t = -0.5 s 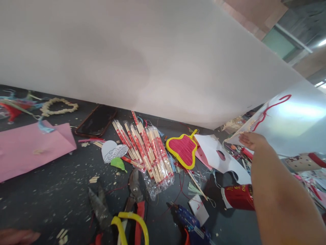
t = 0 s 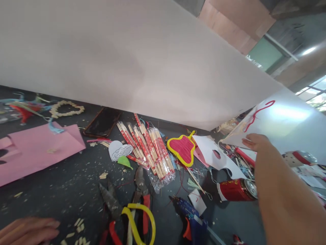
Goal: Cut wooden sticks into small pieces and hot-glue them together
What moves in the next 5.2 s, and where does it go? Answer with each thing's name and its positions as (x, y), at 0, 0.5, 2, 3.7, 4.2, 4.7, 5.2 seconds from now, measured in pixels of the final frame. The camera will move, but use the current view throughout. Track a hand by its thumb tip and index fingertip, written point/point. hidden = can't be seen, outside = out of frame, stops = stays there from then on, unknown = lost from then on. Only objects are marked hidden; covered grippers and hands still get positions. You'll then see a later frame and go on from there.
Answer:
pile of cut wooden bits: (76, 234) (76, 234) (83, 225) (85, 231) (88, 228) (89, 228) (87, 231)

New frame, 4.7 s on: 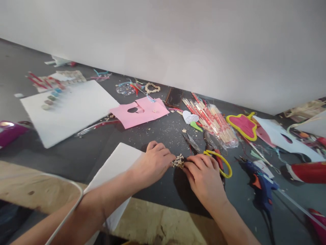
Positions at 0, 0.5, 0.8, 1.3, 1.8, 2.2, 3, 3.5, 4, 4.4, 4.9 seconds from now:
small wooden stick piece: hidden hidden hidden hidden hidden hidden hidden hidden (183, 172) (183, 175) (180, 164)
left hand: (173, 162)/(175, 160) (170, 161)/(174, 162) (171, 161)/(175, 160) (168, 159)/(174, 159) (170, 160)/(172, 160) (170, 160)/(172, 162) (170, 161)/(173, 161) (174, 161)/(174, 165) (181, 169)/(179, 175) (183, 177)/(183, 174) (178, 162)/(178, 166)
right hand: (186, 167)/(184, 165) (188, 168)/(180, 164) (187, 165)/(182, 156) (186, 165)/(183, 157) (190, 166)/(183, 160) (189, 168)/(180, 159) (194, 163)/(189, 155) (193, 166)/(188, 159) (187, 175)/(184, 172) (187, 176)/(183, 177) (202, 172)/(193, 167)

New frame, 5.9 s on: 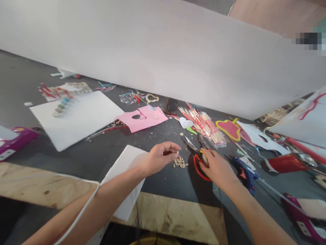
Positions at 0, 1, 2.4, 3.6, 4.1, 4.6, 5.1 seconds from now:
scissors with red and yellow handles: (199, 155) (218, 177) (216, 166) (209, 152) stops
blue hot glue gun: (244, 171) hidden hidden (248, 174) (253, 173) (248, 176) (244, 179)
right hand: (202, 160)/(200, 150) (211, 181)/(218, 167) (216, 173)/(219, 161) (246, 184)/(247, 184) (249, 187)/(248, 182) (246, 196)/(242, 187) (239, 199)/(236, 187)

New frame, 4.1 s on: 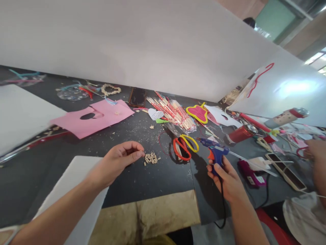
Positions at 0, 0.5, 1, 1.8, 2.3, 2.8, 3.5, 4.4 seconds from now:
blue hot glue gun: (216, 150) (212, 155) (209, 158) (206, 152) (210, 155) (183, 148) (174, 151) hidden
small wooden stick piece: (144, 152) (144, 152) (143, 153) (144, 154) (144, 154) (142, 147) stops
left hand: (143, 151)/(142, 152) (144, 151)/(142, 153) (144, 151)/(143, 153) (145, 152)/(143, 154) (145, 152)/(144, 153) (140, 146)/(140, 146) stops
right hand: (213, 163)/(213, 158) (211, 172)/(208, 165) (206, 177)/(204, 167) (206, 172)/(204, 160) (210, 169)/(209, 168) (180, 160)/(173, 162) (173, 160)/(166, 163) unknown

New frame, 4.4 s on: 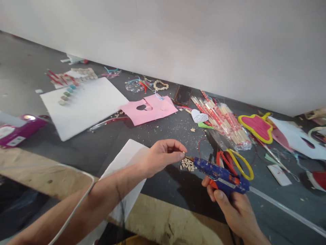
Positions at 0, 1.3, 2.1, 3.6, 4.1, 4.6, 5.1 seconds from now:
blue hot glue gun: hidden (226, 177) (227, 177) (228, 177) (227, 175) (235, 164) (250, 174)

